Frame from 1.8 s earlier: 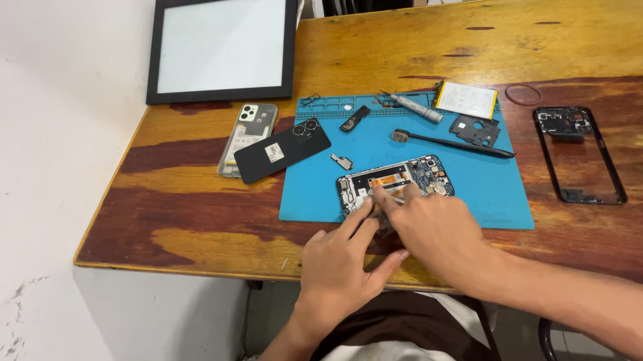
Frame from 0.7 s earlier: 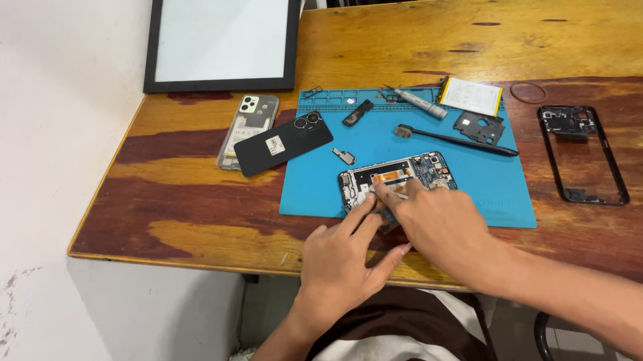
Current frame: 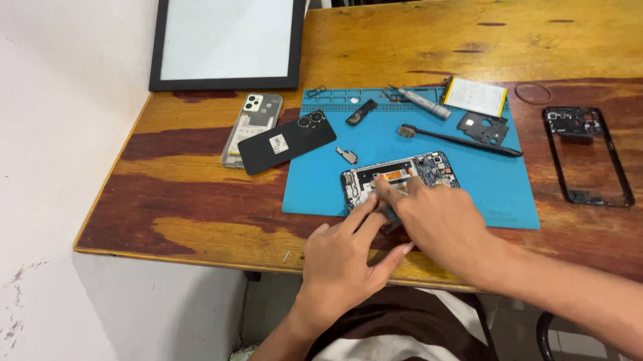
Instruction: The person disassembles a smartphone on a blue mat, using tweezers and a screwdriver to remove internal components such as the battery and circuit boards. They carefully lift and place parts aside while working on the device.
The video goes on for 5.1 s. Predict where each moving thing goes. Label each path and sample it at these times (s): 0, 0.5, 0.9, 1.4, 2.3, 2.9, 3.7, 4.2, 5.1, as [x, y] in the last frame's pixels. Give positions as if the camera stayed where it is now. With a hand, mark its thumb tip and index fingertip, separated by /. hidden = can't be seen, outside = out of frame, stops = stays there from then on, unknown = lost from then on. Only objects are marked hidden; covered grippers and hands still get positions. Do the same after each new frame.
thin metal pry tool: [401, 192] [387, 152] [389, 174] [385, 175] [379, 176] [377, 175] [379, 182] [378, 182] [374, 180]
clear plastic film with orange tab: [391, 218] [395, 207] [381, 200] [366, 204] [390, 207] stops
left hand: [405, 253]/[381, 224] [406, 251]/[382, 224] [380, 229]/[364, 209] [324, 216]/[323, 215] [393, 232]/[377, 208] stops
right hand: [409, 209]/[379, 171] [396, 164]/[398, 144] [388, 187]/[387, 171] [389, 209]/[372, 195] [397, 183]/[377, 168] [397, 183]/[375, 171] [407, 190]/[375, 179] [406, 191]/[371, 179] [409, 185]/[368, 181]

